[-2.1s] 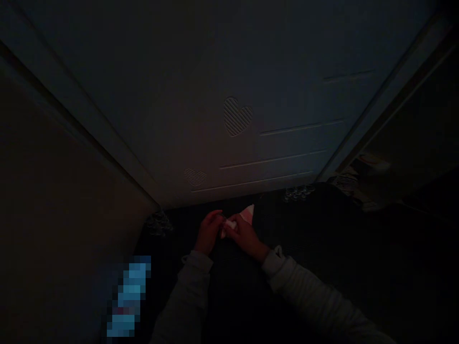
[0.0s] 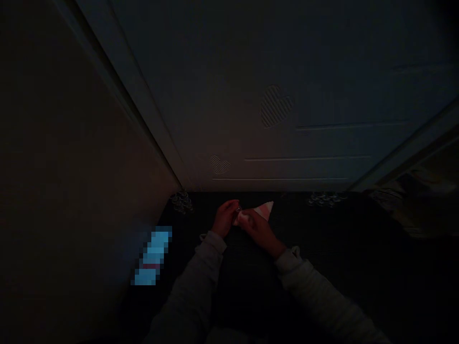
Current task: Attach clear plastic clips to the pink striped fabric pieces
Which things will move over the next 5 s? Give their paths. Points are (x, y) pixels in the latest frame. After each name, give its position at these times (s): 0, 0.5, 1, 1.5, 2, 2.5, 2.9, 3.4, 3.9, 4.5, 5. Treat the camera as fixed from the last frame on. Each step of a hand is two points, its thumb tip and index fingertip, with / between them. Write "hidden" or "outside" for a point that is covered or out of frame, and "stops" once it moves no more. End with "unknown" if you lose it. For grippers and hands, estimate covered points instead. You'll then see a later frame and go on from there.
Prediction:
left hand: (236, 201)/(238, 200) (235, 200)/(237, 199) (231, 198)/(234, 197) (241, 207)/(242, 206) (237, 203)/(239, 201) (238, 203)/(239, 203) (238, 203)/(239, 203) (237, 202)/(238, 203) (238, 203)/(239, 203) (216, 221)/(214, 216) (183, 235)/(170, 227)
right hand: (239, 220)/(239, 215) (239, 222)/(236, 217) (252, 207)/(251, 204) (250, 208)/(249, 204) (251, 208)/(251, 204) (249, 209)/(249, 205) (247, 211)/(246, 207) (247, 212)/(245, 207) (244, 213)/(244, 208) (244, 216)/(243, 213) (243, 217)/(242, 215)

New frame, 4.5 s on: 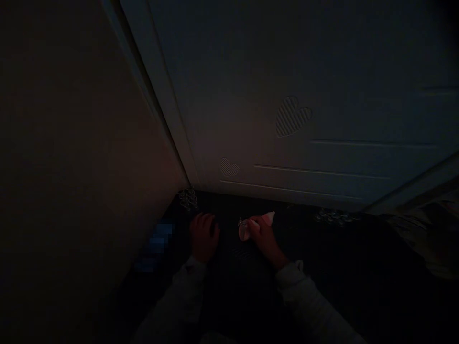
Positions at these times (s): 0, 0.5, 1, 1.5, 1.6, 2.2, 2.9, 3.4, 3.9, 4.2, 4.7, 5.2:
left hand: (218, 222)/(216, 217) (184, 231)/(173, 221) (185, 229)/(176, 220) (199, 228)/(194, 219) (211, 226)/(206, 217) (241, 219)/(242, 214) (240, 218)/(241, 216) (239, 217)/(240, 216) (238, 215)/(240, 215) stops

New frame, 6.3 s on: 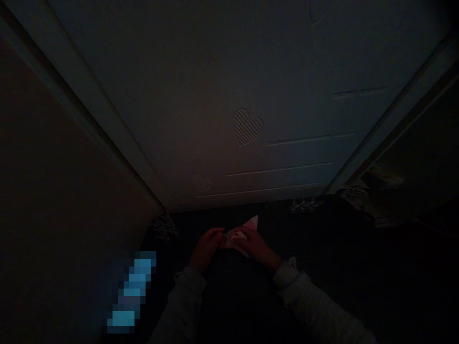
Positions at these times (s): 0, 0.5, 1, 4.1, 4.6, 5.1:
pink striped fabric piece: (241, 234) (241, 232) (241, 230) (252, 239) stops

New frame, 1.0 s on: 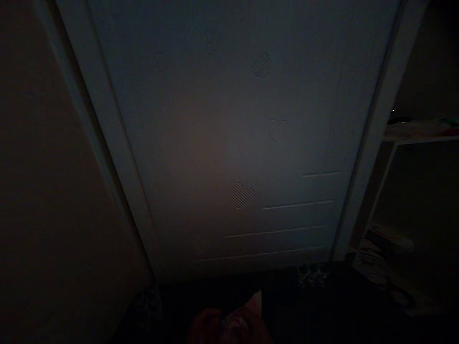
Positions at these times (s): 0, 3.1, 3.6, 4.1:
pink striped fabric piece: (244, 315) (258, 333) stops
right hand: (230, 323)/(229, 325) (228, 333)/(230, 317) (231, 334)/(232, 319) (232, 337)/(233, 321)

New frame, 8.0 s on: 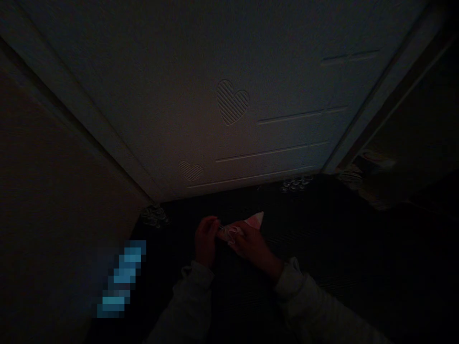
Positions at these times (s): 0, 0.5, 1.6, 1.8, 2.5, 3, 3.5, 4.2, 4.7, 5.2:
left hand: (215, 219)/(216, 220) (219, 220)/(220, 219) (224, 227)/(222, 222) (223, 226)/(222, 221) (225, 229)/(224, 221) (225, 229)/(224, 221) (220, 223)/(221, 219) stops
right hand: (230, 232)/(225, 232) (232, 229)/(229, 227) (235, 230)/(232, 232) (235, 231)/(237, 234) (235, 229)/(226, 230) stops

